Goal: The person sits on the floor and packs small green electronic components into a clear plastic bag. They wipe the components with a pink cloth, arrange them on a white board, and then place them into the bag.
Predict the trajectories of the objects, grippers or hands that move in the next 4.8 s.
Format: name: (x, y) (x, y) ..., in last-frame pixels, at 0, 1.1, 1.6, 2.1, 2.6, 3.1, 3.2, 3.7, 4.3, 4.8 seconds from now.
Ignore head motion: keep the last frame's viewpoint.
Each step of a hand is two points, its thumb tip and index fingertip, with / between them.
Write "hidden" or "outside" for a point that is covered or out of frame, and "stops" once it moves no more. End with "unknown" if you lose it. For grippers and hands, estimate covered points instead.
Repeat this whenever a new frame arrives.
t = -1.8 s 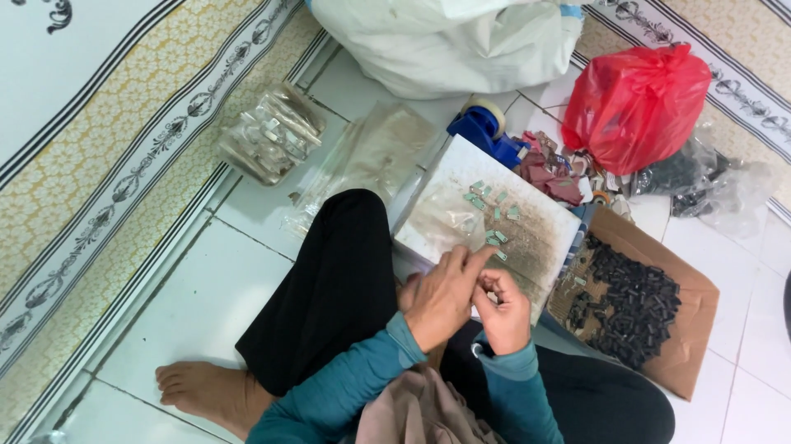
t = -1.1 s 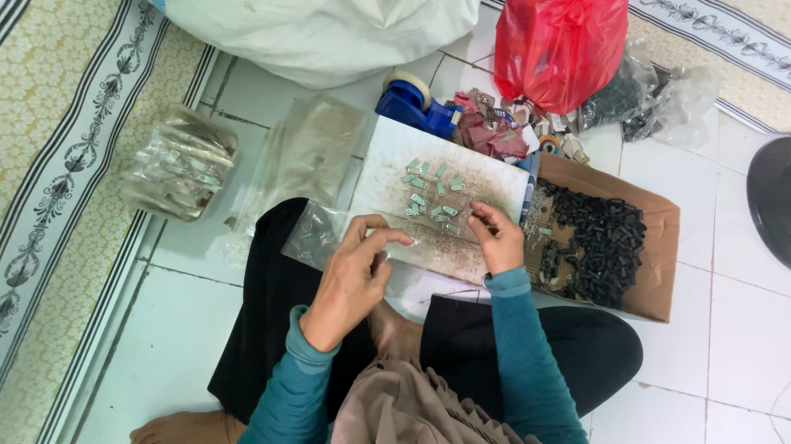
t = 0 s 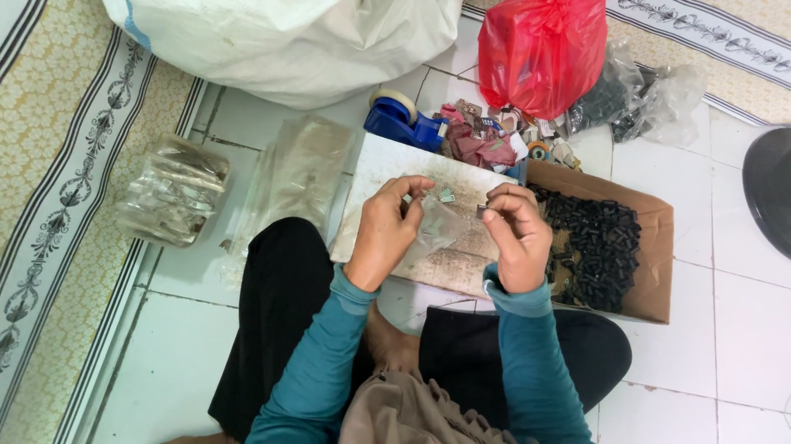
small clear plastic bag: (435, 224) (431, 219) (392, 215) (435, 214) (448, 207) (452, 204) (451, 202) (416, 220) (423, 223) (431, 210)
small green component: hidden hidden (478, 214) (455, 198) hidden hidden hidden hidden hidden hidden
small green component: hidden hidden hidden hidden hidden hidden hidden hidden (447, 209) (485, 189)
left hand: (413, 201)/(430, 185) (404, 202)/(438, 167) (416, 199)/(439, 178) (435, 184)/(452, 165) (440, 176)/(460, 162) (433, 193)/(459, 195) (430, 191)/(453, 183) (398, 212)/(423, 190) (403, 211)/(431, 192) (405, 195)/(441, 165)
right hand: (482, 210)/(485, 209) (453, 246)/(457, 241) (478, 222)/(482, 215) (463, 202)/(464, 187) (457, 212)/(469, 185) (479, 175)/(479, 167) (478, 179)/(479, 166) (433, 231)/(436, 220) (452, 218)/(456, 210) (483, 198)/(484, 184)

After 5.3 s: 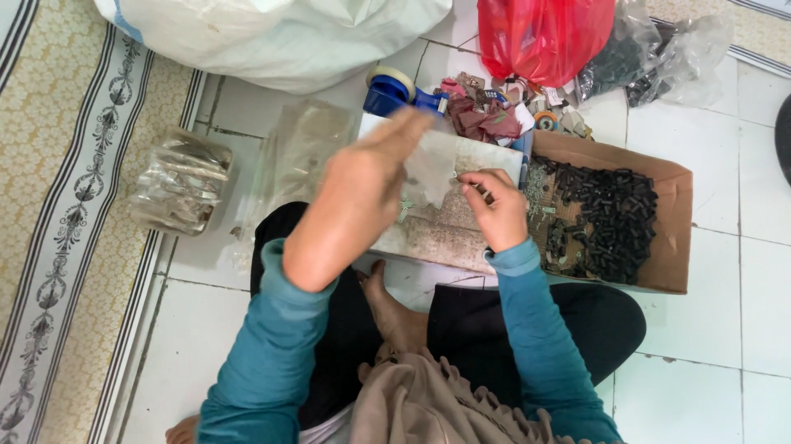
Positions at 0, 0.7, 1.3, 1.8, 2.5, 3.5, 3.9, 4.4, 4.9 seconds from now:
small clear plastic bag: (426, 170) (414, 196) (409, 172) (401, 161) (405, 168) (410, 188) (401, 190) (423, 195) (409, 179)
small green component: hidden hidden hidden (425, 204) (444, 137) hidden hidden hidden hidden
left hand: (385, 166)/(414, 125) (400, 169)/(423, 145) (380, 168)/(412, 117) (376, 159)/(406, 118) (378, 151)/(408, 118) (380, 178)/(418, 135) (397, 160)/(420, 129) (421, 169)/(444, 138) (384, 165)/(415, 125)
right hand: (465, 186)/(460, 178) (458, 184)/(463, 178) (442, 176)/(438, 167) (431, 208)/(436, 202) (451, 151)/(452, 138) (444, 194)/(446, 191) (478, 167)/(484, 163) (442, 159)/(447, 145) (458, 175)/(456, 161)

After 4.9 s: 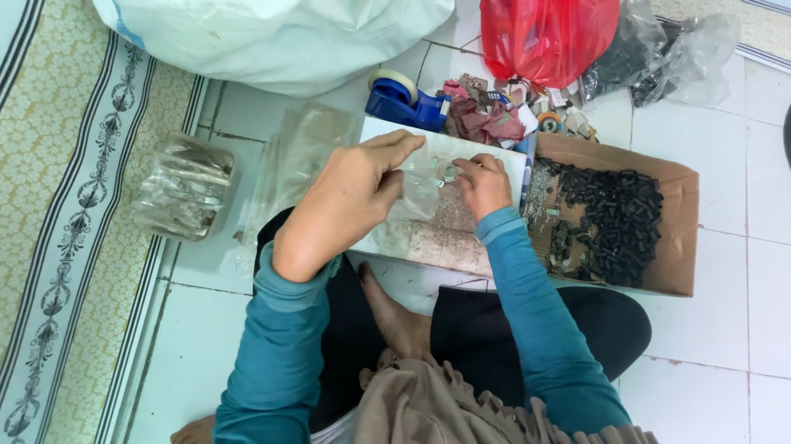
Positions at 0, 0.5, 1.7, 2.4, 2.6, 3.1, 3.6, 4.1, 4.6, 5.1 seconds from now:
small clear plastic bag: (415, 185) (413, 179) (430, 175) (425, 180) (419, 194) (423, 181) (404, 183) (417, 195) (418, 191) (423, 181)
small green component: hidden hidden hidden hidden (461, 197) (459, 147) hidden hidden hidden hidden
left hand: (389, 172)/(421, 131) (392, 172)/(423, 126) (404, 167)/(431, 120) (405, 171)/(427, 131) (402, 177)/(420, 148) (409, 160)/(428, 126) (385, 158)/(405, 125) (401, 179)/(419, 148) (408, 169)/(425, 134) (405, 167)/(424, 129)
right hand: (462, 177)/(460, 163) (453, 192)/(453, 183) (485, 151)/(485, 137) (458, 204)/(464, 196) (460, 200)/(468, 194) (466, 156)/(469, 143) (458, 183)/(461, 172) (449, 196)/(454, 191) (457, 192)/(462, 188) (453, 159)/(467, 157)

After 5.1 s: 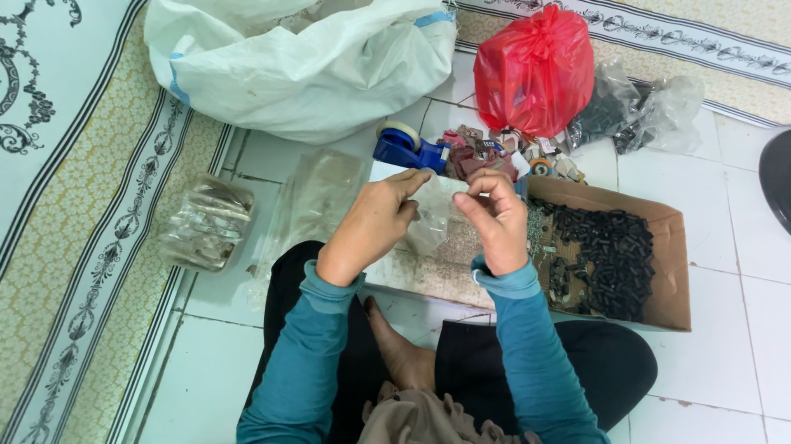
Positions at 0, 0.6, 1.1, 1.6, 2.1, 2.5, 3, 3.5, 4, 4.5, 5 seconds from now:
small clear plastic bag: (431, 212) (417, 209) (418, 220) (401, 188) (397, 207) (420, 186) (436, 192) (435, 202) (418, 195) (419, 204) (426, 205)
small green component: hidden hidden hidden hidden hidden hidden (464, 218) (452, 190) hidden hidden hidden
left hand: (416, 200)/(432, 168) (397, 200)/(414, 170) (404, 206)/(415, 181) (388, 184)/(404, 149) (382, 194)/(396, 164) (395, 186)/(413, 142) (413, 194)/(429, 150) (417, 194)/(431, 163) (403, 186)/(415, 154) (400, 199)/(419, 167) (413, 196)/(429, 162)
right hand: (457, 195)/(469, 193) (441, 208)/(445, 197) (445, 196)/(450, 195) (446, 171)/(445, 160) (416, 229)/(413, 219) (452, 231)/(451, 226) (471, 218)/(470, 212) (463, 191)/(464, 181) (439, 211)/(439, 201) (437, 236)/(437, 225) (503, 207)/(504, 203)

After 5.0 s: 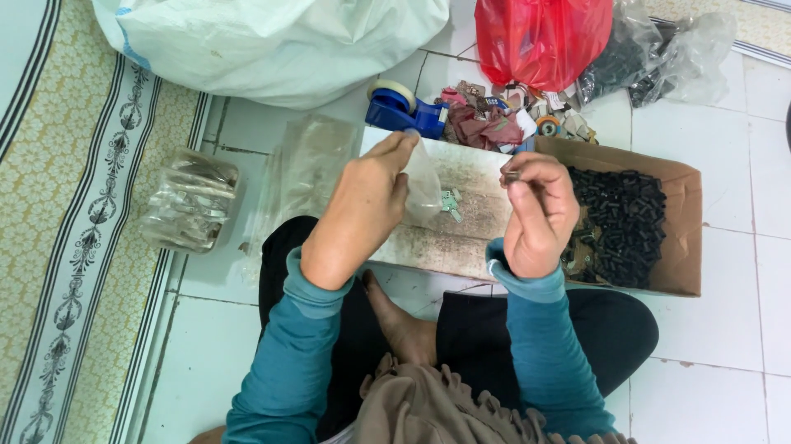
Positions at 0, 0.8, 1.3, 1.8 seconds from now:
left hand: (406, 173)/(425, 131) (398, 170)/(418, 133) (391, 176)/(409, 137) (413, 182)/(424, 146)
right hand: (510, 181)/(511, 175) (433, 190)/(438, 172) (441, 200)/(442, 189) (453, 195)/(456, 191)

